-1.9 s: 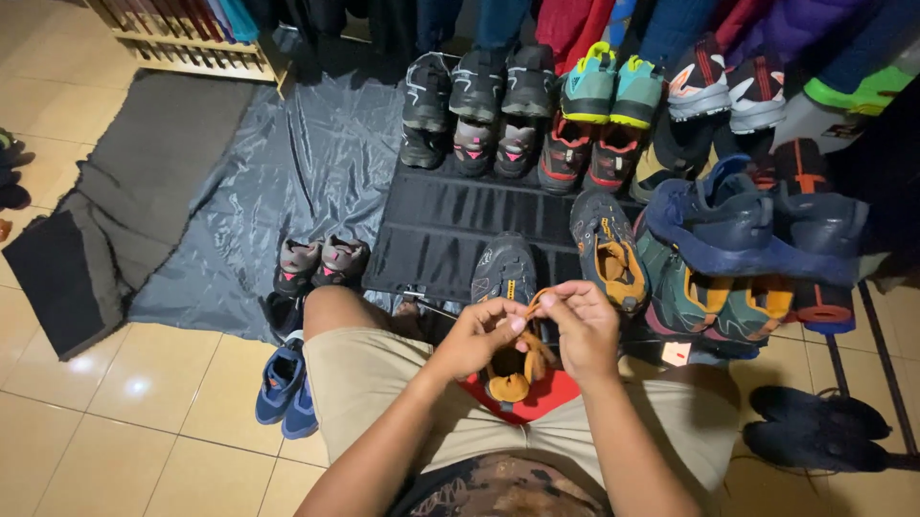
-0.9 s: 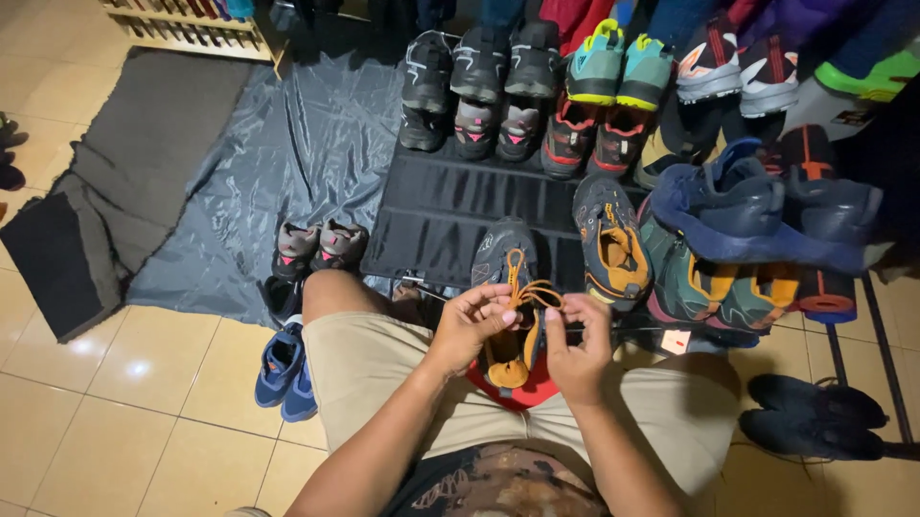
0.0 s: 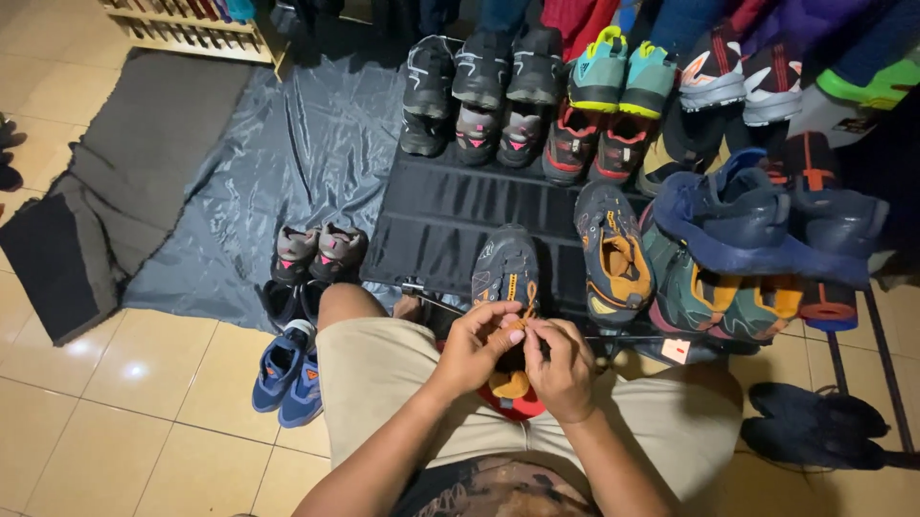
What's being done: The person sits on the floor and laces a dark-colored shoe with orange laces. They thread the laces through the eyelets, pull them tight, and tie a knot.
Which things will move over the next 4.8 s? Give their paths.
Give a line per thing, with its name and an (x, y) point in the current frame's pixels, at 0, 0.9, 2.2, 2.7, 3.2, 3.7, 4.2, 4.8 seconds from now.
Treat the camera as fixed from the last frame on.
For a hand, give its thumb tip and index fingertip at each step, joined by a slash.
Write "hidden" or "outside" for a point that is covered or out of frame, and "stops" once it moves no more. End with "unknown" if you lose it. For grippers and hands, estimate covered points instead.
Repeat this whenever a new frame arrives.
orange shoelace: (525, 313) (532, 318) (526, 324) (526, 313) (536, 316) (525, 312) (503, 306) (488, 297)
left hand: (526, 334)/(519, 305) (528, 340)/(525, 321) (514, 325)/(514, 340) (532, 334)/(530, 334) (530, 323)/(532, 329) (510, 308)/(508, 318) (518, 329)/(515, 320) (499, 306)/(500, 303)
right hand: (527, 326)/(534, 324) (539, 331)/(562, 335) (535, 335)/(542, 331) (539, 322)/(562, 311) (546, 327)/(562, 312) (522, 350)/(538, 328) (568, 320)/(575, 308) (579, 320)/(569, 309)

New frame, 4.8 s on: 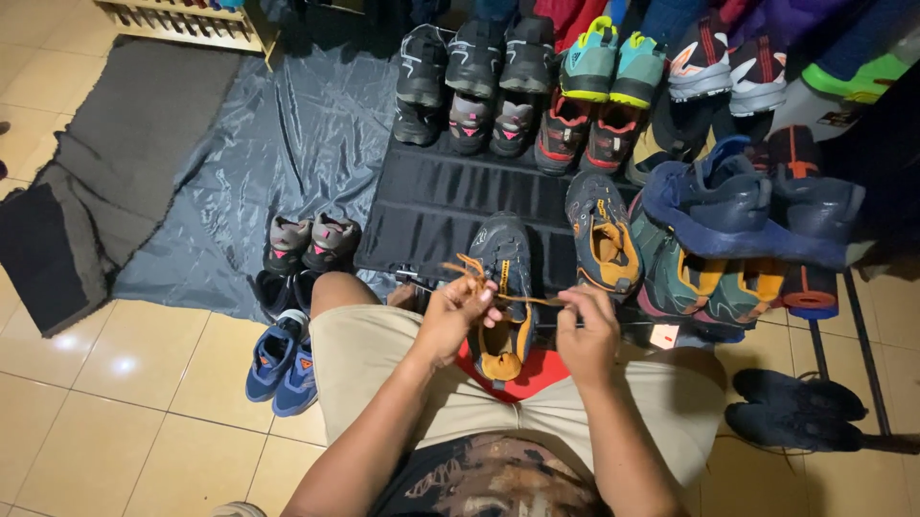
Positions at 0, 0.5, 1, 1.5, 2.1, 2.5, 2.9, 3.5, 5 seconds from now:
orange shoelace: (482, 283) (480, 302) (469, 291) (456, 280) (484, 295) (481, 290) (470, 295) (481, 292) (484, 291)
left hand: (492, 291)/(493, 289) (506, 304)/(502, 299) (498, 300)/(495, 287) (479, 287)/(469, 272) (499, 305)/(485, 267) (495, 302)/(471, 254) (491, 302)/(472, 252) (505, 308)/(489, 258) (498, 306)/(457, 247)
right hand: (571, 305)/(561, 295) (512, 313)/(513, 306) (539, 303)/(538, 307) (557, 297)/(555, 301) (509, 314)/(503, 300) (531, 307)/(527, 304) (549, 301)/(544, 300) (502, 317)/(501, 292) (501, 323)/(506, 315)

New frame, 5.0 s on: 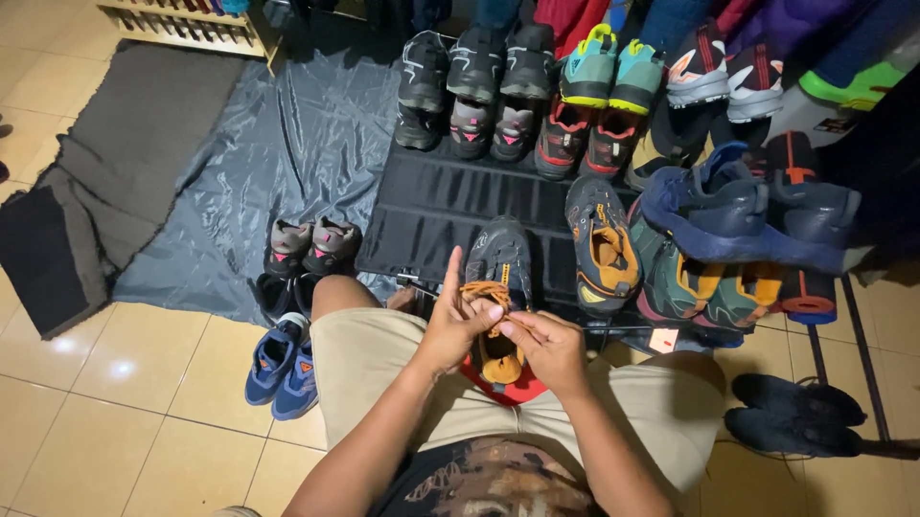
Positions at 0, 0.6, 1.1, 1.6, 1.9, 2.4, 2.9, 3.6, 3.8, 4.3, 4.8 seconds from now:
orange shoelace: (486, 294) (477, 293) (499, 293) (458, 284) (450, 279) (486, 286) (498, 299) (479, 285) (473, 284) (471, 281) (505, 281)
left hand: (500, 309)/(459, 250) (506, 314)/(499, 315) (491, 301)/(484, 282) (476, 292)/(447, 252) (470, 284)/(431, 247) (511, 307)/(475, 254) (500, 305)/(487, 284) (494, 307)/(464, 259) (491, 302)/(459, 252) (498, 303)/(454, 247) (498, 303)/(479, 265)
right hand: (503, 326)/(508, 318) (512, 326)/(512, 322) (529, 312)/(531, 310) (545, 305)/(547, 306) (555, 300)/(556, 302) (502, 321)/(505, 310) (506, 316)/(503, 309) (520, 309)/(519, 310) (523, 306)/(523, 307) (522, 307)/(518, 293) (500, 316)/(500, 310)

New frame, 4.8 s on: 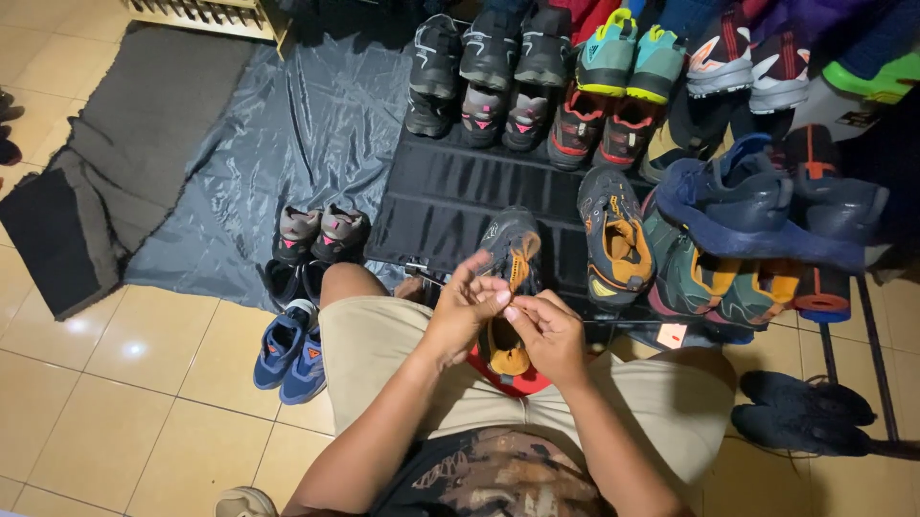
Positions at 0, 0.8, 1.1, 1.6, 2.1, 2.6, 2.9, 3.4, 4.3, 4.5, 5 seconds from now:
orange shoelace: (515, 273) (466, 268) (496, 243) (439, 218) (425, 255) (532, 284) (535, 291) (531, 292) (532, 257) (522, 242) (547, 227)
left hand: (508, 295)/(488, 256) (484, 268)/(482, 283) (442, 230)/(444, 243) (535, 286)/(547, 259) (514, 279)/(509, 283) (503, 277)/(497, 278) (522, 289)/(517, 292) (528, 289)/(523, 292) (498, 252)/(505, 250) (522, 246)/(526, 227) (490, 211)/(487, 201)
right hand: (509, 308)/(510, 302) (543, 302)/(537, 298) (579, 291)/(577, 283) (533, 293)/(528, 288) (581, 294)/(586, 274) (603, 290)/(601, 282) (552, 297)/(551, 289) (536, 300)/(534, 291) (566, 264)/(563, 257) (525, 259)/(526, 232) (563, 232)/(560, 223)

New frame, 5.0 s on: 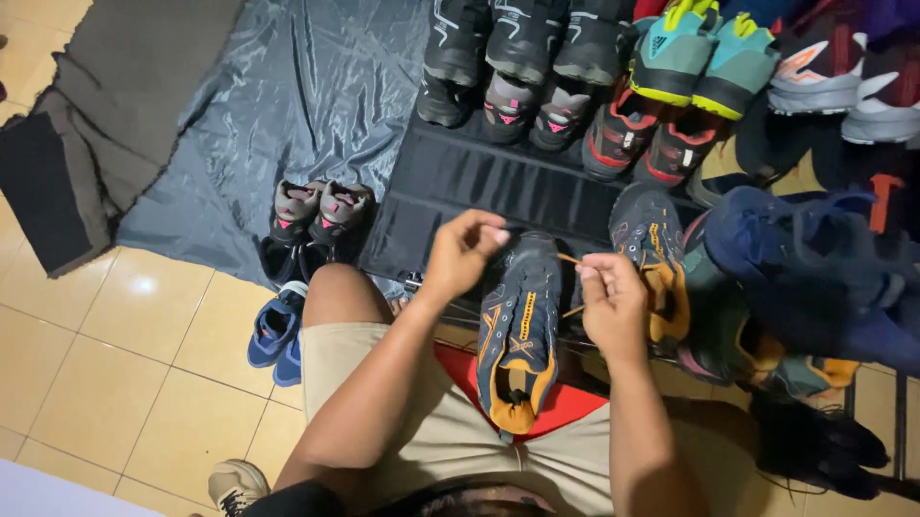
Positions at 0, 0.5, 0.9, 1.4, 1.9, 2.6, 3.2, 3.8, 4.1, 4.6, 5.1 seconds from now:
orange shoelace: (571, 261) (561, 274) (558, 275) (557, 277) (556, 275) hidden hidden hidden hidden hidden hidden
left hand: (505, 234)/(503, 221) (539, 281)/(540, 245) stops
right hand: (590, 269)/(587, 258) (570, 277)/(566, 269) (571, 278)/(566, 270) (568, 278)/(562, 272) (567, 277)/(562, 273) (558, 272)/(556, 270) (553, 273)/(550, 269) (552, 269)/(553, 270) (553, 271)/(554, 272) (558, 271)/(554, 280) (551, 273)/(553, 272)

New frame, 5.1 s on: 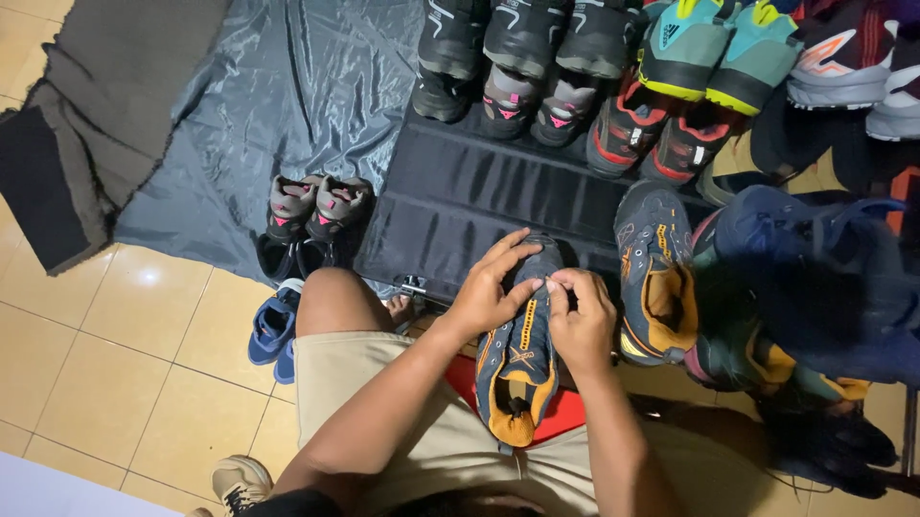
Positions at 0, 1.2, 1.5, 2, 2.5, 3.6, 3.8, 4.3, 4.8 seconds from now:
left hand: (538, 281)/(540, 246) (534, 283)/(539, 246) (535, 279)/(538, 247) (537, 277)/(533, 273) stops

